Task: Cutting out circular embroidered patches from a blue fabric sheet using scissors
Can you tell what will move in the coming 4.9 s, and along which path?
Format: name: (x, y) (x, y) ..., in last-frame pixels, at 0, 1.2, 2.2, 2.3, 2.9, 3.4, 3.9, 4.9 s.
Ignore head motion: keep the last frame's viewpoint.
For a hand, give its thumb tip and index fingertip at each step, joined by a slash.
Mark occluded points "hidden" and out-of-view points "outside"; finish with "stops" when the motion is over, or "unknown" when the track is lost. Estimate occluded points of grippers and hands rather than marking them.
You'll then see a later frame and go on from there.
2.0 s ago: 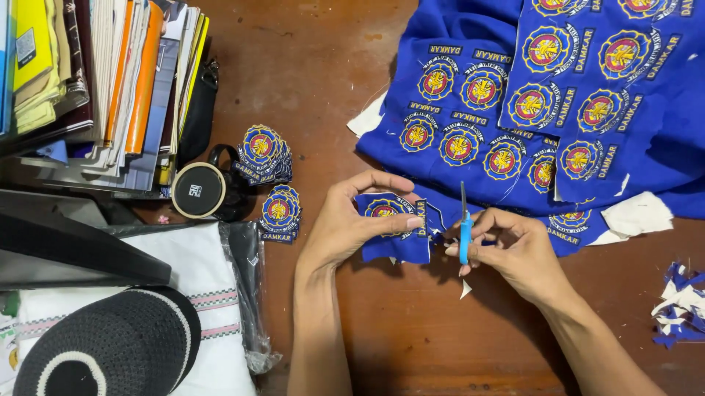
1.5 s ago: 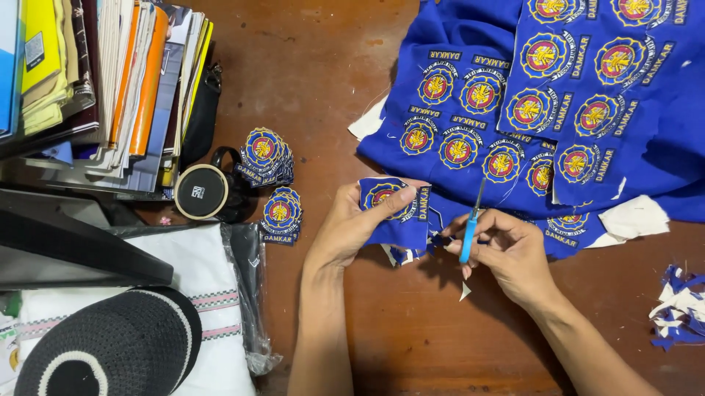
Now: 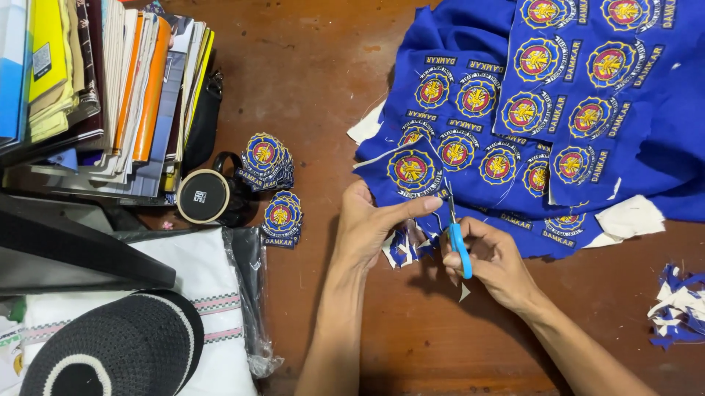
blue-handled scissors: (455, 231) (453, 235) (449, 234) (449, 234) (456, 232) (508, 211) (480, 218) (464, 240)
blue fabric piece with one embroidered patch: (405, 178) (393, 178) (389, 180) (389, 180) (390, 190) (457, 215) (428, 228) (424, 226)
left hand: (446, 199)/(421, 179) (438, 193)/(416, 187) (434, 185)/(409, 184) (432, 185)/(407, 184) (434, 183)/(418, 177) (470, 229)/(460, 209) (459, 214)/(455, 199) (448, 196)/(443, 193)
right hand: (443, 261)/(450, 255) (440, 264)/(447, 261) (434, 264)/(450, 262) (436, 262)/(454, 262) (446, 261)/(450, 258) (483, 226)/(512, 237) (453, 240)/(477, 243) (449, 270)/(464, 263)

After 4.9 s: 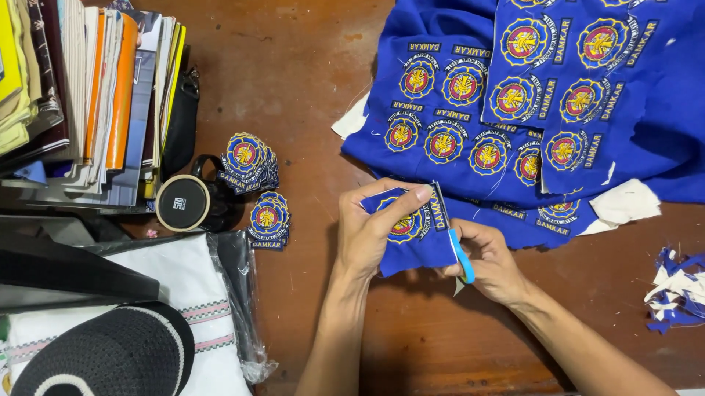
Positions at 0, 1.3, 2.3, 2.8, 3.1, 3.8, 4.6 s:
blue-handled scissors: (453, 236) (449, 236) (442, 238) (434, 240) (433, 239) (439, 236) (439, 238)
blue fabric piece with one embroidered patch: (409, 227) (401, 222) (383, 207) (370, 204) (369, 205) (376, 200) (375, 200)
left hand: (432, 194)/(428, 190) (423, 190)/(416, 186) (399, 176)/(391, 165) (389, 173)/(380, 161) (391, 173)/(382, 163) (411, 196)/(394, 168) (409, 196)/(391, 170)
right hand: (438, 268)/(454, 260) (441, 268)/(453, 266) (425, 274)/(445, 269) (421, 280)/(441, 274) (423, 276)/(440, 271) (424, 270)/(445, 266) (425, 276)/(438, 263)

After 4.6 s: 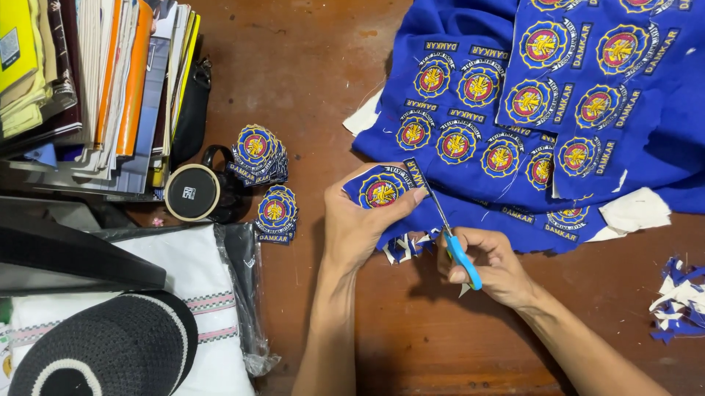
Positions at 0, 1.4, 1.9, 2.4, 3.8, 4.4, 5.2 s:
right hand: (436, 275)/(450, 264) (431, 282)/(453, 273) (433, 278)/(457, 271) stops

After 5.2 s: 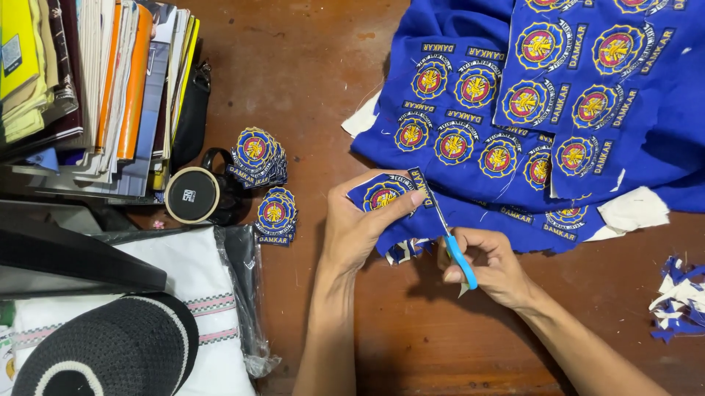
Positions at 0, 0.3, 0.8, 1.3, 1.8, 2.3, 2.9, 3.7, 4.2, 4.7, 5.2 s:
blue-handled scissors: (449, 238) (450, 236) (451, 236) (452, 236) (452, 235) (453, 235) (457, 230) (485, 207) (475, 212) (455, 215) (449, 212)
blue fabric piece with one embroidered patch: (392, 207) (395, 211) (395, 209) (396, 210) (400, 210) (402, 212) (398, 211) (414, 226) (387, 190) (375, 182) (365, 162)
left hand: (427, 199)/(411, 175) (431, 204)/(416, 177) (428, 195)/(415, 174) (429, 197)/(417, 176) (430, 196)/(418, 175) (432, 199)/(422, 178) (424, 194)/(417, 179) (444, 217)/(441, 198) (419, 206)/(401, 162) (392, 181)/(382, 167) (377, 173)/(375, 171)
right hand: (433, 275)/(457, 270) (432, 273)/(456, 267) (433, 272)/(459, 268) (432, 275)/(457, 268) (430, 271)/(455, 270) (432, 271)/(456, 267) (439, 262)/(460, 266) (459, 228)/(484, 242) (465, 232)/(487, 224) (455, 237)/(471, 222) (450, 240)/(457, 231)

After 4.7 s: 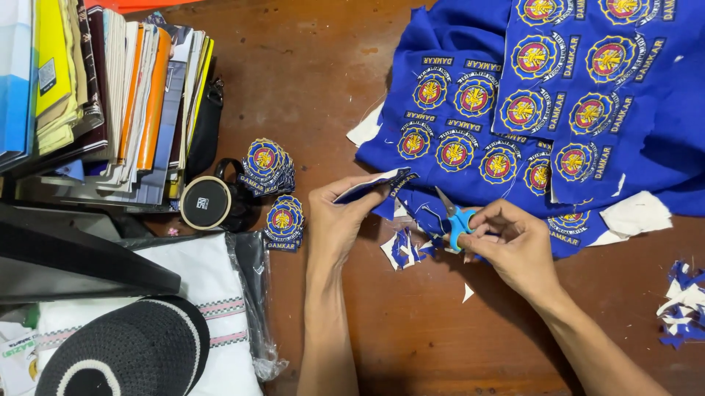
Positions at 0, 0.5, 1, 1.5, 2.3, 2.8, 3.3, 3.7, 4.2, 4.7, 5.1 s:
blue-handled scissors: (457, 220) (451, 217) (444, 233) stops
blue fabric piece with one embroidered patch: (378, 188) (368, 169) (375, 170) (381, 169) (387, 175) (389, 176) (389, 176) (387, 175) (382, 171) stops
left hand: (394, 188)/(385, 174) (380, 179)/(378, 178) (419, 192)/(393, 179) (425, 197)/(399, 179) (428, 200)/(404, 182) (430, 201)/(410, 184) (429, 200)/(410, 184) (428, 202)/(409, 185) (425, 193)/(405, 182) stops
right hand: (457, 242)/(472, 227) (452, 244)/(458, 235) (436, 266)/(449, 254) (441, 264)/(452, 263) stops

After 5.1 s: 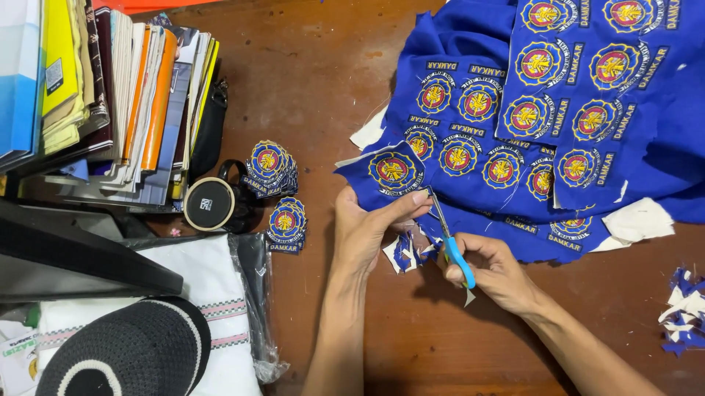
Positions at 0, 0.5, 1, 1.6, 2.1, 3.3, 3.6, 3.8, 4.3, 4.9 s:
blue-handled scissors: (449, 239) (493, 219) (492, 218) (486, 213) (468, 224) (452, 235) (449, 248) (446, 246) (448, 245) (441, 249)
blue fabric piece with one embroidered patch: (386, 174) (429, 193) (441, 222) (407, 200) (396, 197) (395, 191) (401, 199) (402, 200) (400, 198) (386, 189)
left hand: (428, 197)/(410, 187) (468, 214)/(447, 192) (450, 243)/(457, 211) (427, 193)/(413, 194) (404, 187)/(396, 183) (399, 175)/(387, 164) (409, 185)/(393, 168) (412, 189)/(396, 172) (416, 197)/(399, 172) (408, 197)/(381, 165)
right hand: (442, 272)/(453, 270) (468, 241)/(486, 246) (469, 236)/(497, 243) (462, 234)/(479, 242) (446, 250)/(455, 242) (444, 269)/(452, 261) (443, 280)/(451, 274) (441, 277)/(451, 274) (444, 276)/(454, 275) (439, 280)/(453, 280)

